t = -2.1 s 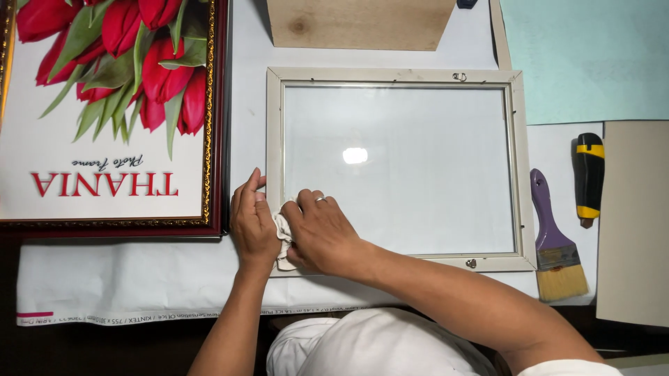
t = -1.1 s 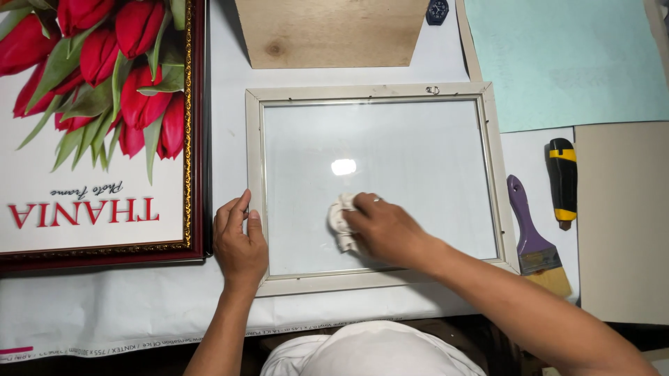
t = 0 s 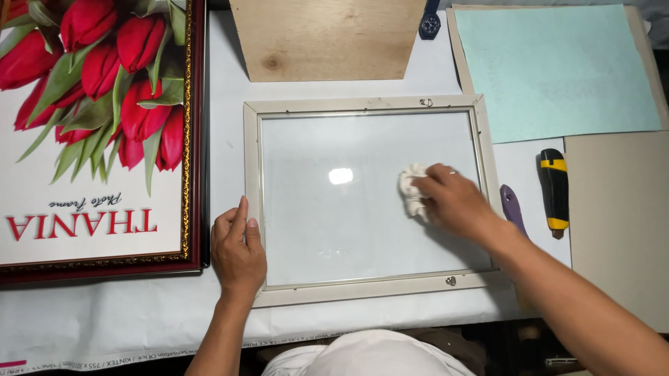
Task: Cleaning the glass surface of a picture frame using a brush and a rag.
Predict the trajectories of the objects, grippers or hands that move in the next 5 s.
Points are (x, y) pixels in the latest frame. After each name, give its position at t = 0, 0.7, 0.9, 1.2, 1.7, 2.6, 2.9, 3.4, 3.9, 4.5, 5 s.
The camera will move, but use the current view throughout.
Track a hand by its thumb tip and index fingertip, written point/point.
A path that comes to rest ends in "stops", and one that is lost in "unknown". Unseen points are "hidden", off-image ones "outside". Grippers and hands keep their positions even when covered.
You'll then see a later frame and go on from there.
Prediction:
white cloth rag: (415, 192) (315, 190) (435, 167) (416, 158) (243, 166) (285, 153) (259, 158) (411, 129) (291, 142) (438, 125) (337, 222)
left hand: (251, 222)/(246, 198) (246, 211)/(242, 191) (234, 169)/(235, 148) (233, 159)/(235, 138) (234, 166)/(236, 144) (247, 164)/(237, 141) (245, 166)/(236, 143) (242, 163)/(237, 142) stops
right hand: (425, 199)/(417, 186) (323, 196)/(318, 179) (444, 172)/(440, 155) (423, 167)/(419, 153) (256, 167)/(254, 161) (293, 162)/(294, 154) (266, 162)/(263, 148) (416, 140)/(413, 128) (305, 136)/(308, 130) (443, 131)/(450, 123) (346, 213)/(330, 203)

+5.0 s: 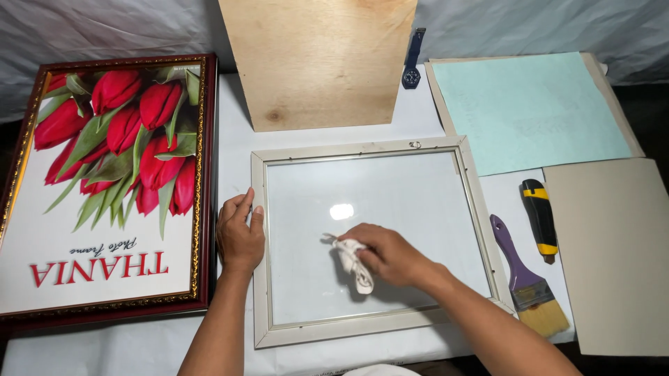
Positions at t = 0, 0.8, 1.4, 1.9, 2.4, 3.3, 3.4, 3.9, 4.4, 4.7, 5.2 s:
white cloth rag: (353, 261) (372, 169) (302, 288) (390, 197) (373, 204) (416, 224) (426, 224) (452, 179) (283, 186) (304, 176) (453, 166)
right hand: (362, 252)/(345, 242) (371, 183)/(375, 173) (322, 296)/(303, 287) (406, 206)/(395, 199) (389, 193)/(394, 200) (412, 225)/(420, 207) (407, 237)/(431, 211) (454, 189)/(460, 178) (283, 198)/(288, 192) (309, 187)/(314, 177) (460, 174)/(470, 159)

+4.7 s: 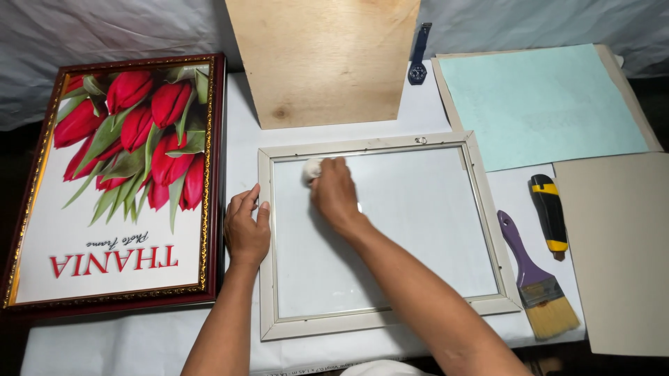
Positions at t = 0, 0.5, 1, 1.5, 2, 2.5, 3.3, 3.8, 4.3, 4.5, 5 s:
white cloth rag: (313, 171) (462, 160) (290, 181) (357, 178) (458, 191) (284, 203) (468, 202) (296, 228) (364, 223) (448, 222) (370, 233)
right hand: (318, 183)/(323, 173) (469, 168)/(478, 153) (294, 197)/(298, 186) (362, 192)/(367, 181) (464, 200)/(467, 183) (280, 220)/(286, 210) (471, 214)/(476, 203) (296, 244)/(302, 234) (368, 237)/(374, 227) (454, 233)/(459, 223) (368, 251)/(375, 236)

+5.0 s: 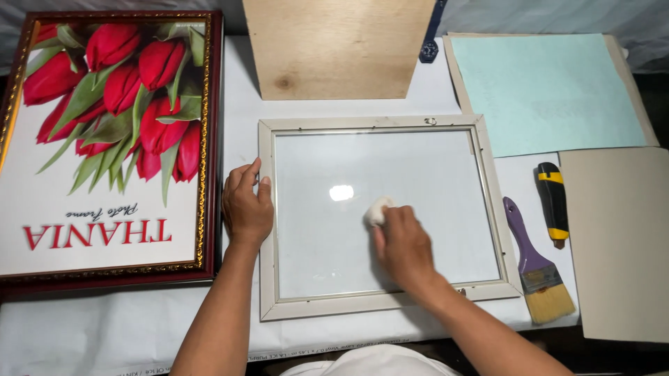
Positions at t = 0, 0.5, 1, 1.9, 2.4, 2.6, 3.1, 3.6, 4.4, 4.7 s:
white cloth rag: (379, 211) (311, 229) (481, 229) (283, 223) (311, 145) (388, 146) (454, 155) (464, 266) (415, 150) (406, 231)
right hand: (377, 229)/(384, 214) (318, 247)/(321, 235) (486, 244)/(490, 229) (295, 227)/(290, 222) (320, 157)/(317, 142) (396, 158)/(393, 143) (461, 164)/(461, 153) (483, 282)/(469, 263) (424, 162)/(415, 148) (419, 243)/(407, 229)

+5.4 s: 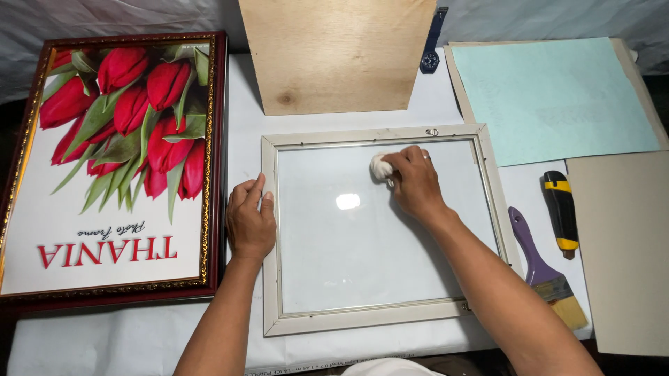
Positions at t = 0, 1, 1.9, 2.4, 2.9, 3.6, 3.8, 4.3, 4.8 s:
white cloth rag: (382, 167) (335, 158) (288, 179) (331, 222) (363, 266) (380, 215) (402, 285) (398, 162) (427, 205)
right hand: (392, 174)/(385, 163) (345, 163)/(338, 154) (299, 178)/(293, 177) (342, 221)/(332, 217) (375, 268)/(364, 262) (394, 218)/(383, 211) (419, 292)/(399, 283) (410, 169)/(402, 155) (441, 207)/(429, 197)

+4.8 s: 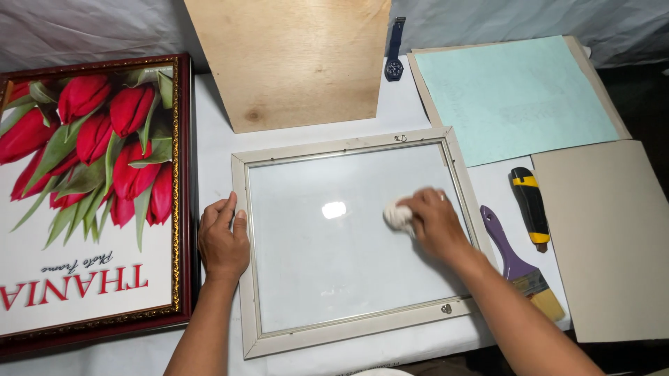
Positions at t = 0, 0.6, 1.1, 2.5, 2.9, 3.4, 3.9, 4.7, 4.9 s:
white cloth rag: (398, 215) (436, 267) (404, 157) (260, 221) (424, 209) (270, 262) (420, 249) (254, 237) (243, 189)
right hand: (412, 217)/(399, 208) (454, 276)/(438, 265) (408, 170)/(411, 159) (268, 237)/(272, 223) (429, 222)/(433, 209) (275, 282)/(277, 263) (433, 261)/(433, 243) (265, 243)/(265, 235) (252, 190)/(253, 183)

